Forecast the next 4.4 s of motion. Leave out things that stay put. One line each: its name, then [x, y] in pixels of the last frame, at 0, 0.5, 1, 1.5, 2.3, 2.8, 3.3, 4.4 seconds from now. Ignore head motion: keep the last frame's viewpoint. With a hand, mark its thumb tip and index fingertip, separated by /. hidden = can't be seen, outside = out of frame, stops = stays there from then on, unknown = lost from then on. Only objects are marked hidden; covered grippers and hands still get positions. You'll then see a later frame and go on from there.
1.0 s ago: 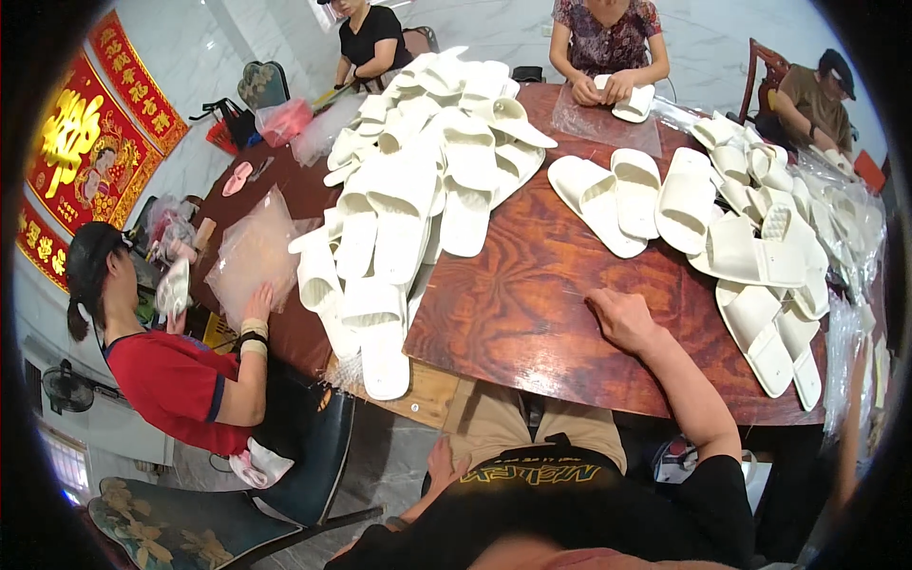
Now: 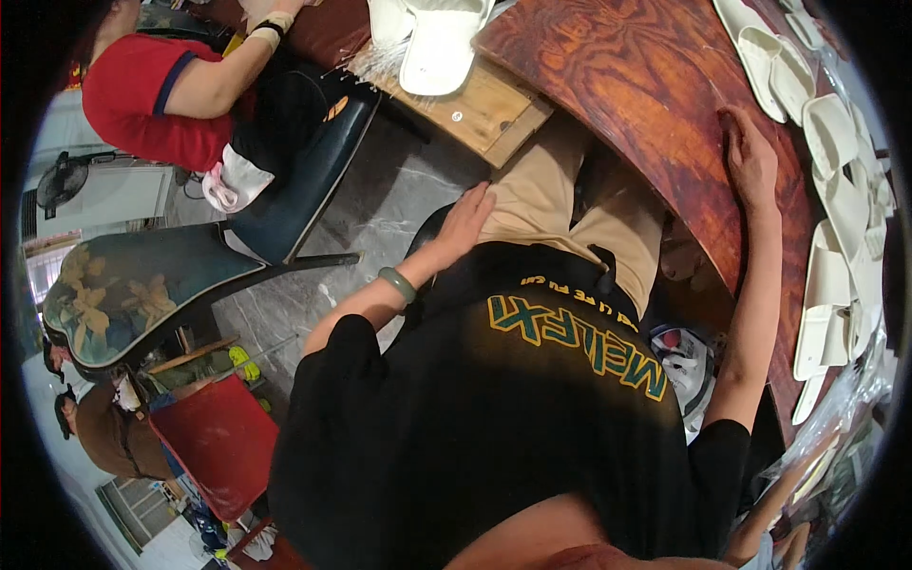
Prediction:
black smartphone: hidden hidden hidden hidden hidden [423, 233] [624, 24] [663, 47]
left hand: [491, 202]/[483, 183] [495, 114]/[476, 84] [506, 116]/[491, 89] [481, 105]/[475, 87] [435, 131]/[441, 128] [404, 232]/[428, 251] [655, 47]/[623, 22] [686, 61]/[655, 23]
right hand: [732, 121]/[728, 109] [724, 132]/[720, 127] [729, 121]/[726, 115] [726, 129]/[723, 123] [742, 136]/[738, 128] [733, 129]/[729, 122] [732, 130]/[728, 124] [735, 60]/[728, 60]

